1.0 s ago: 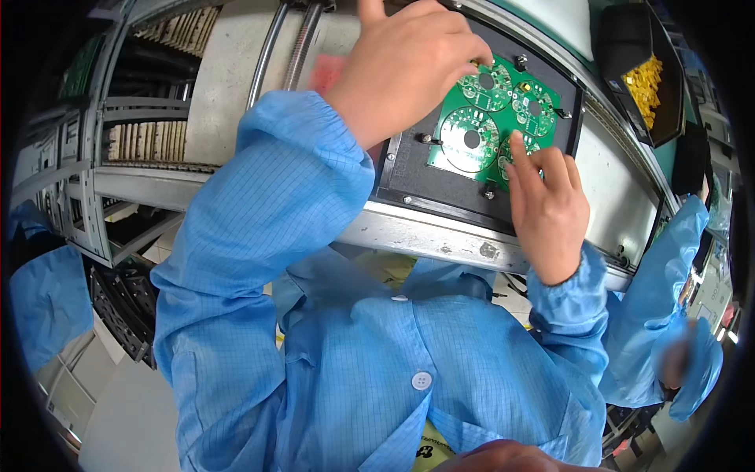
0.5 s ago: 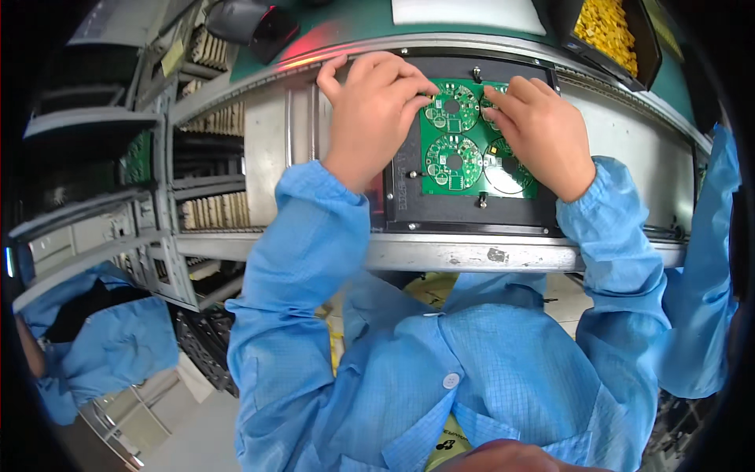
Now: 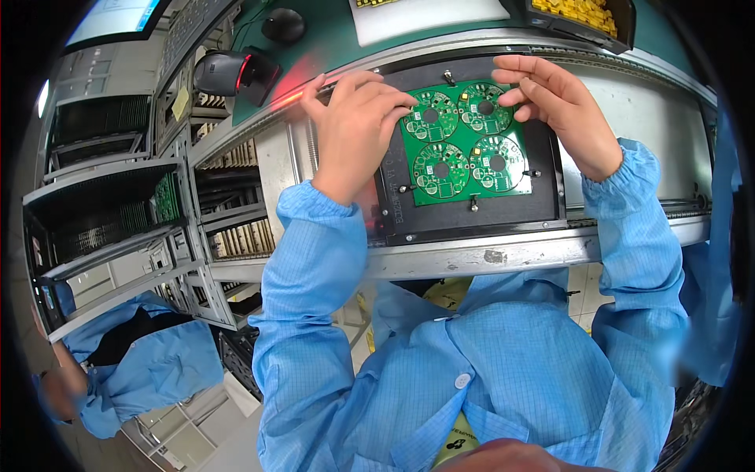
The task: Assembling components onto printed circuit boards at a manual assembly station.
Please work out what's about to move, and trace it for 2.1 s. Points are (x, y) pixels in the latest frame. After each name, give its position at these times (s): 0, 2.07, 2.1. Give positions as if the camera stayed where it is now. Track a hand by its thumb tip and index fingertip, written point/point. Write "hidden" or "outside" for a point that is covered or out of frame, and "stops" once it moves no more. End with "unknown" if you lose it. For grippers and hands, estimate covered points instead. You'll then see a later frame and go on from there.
left hand: (404, 112)/(408, 108) (377, 111)/(383, 108) (376, 111)/(383, 108)
right hand: (519, 80)/(496, 64) (459, 148)/(451, 137) (459, 147)/(451, 137)

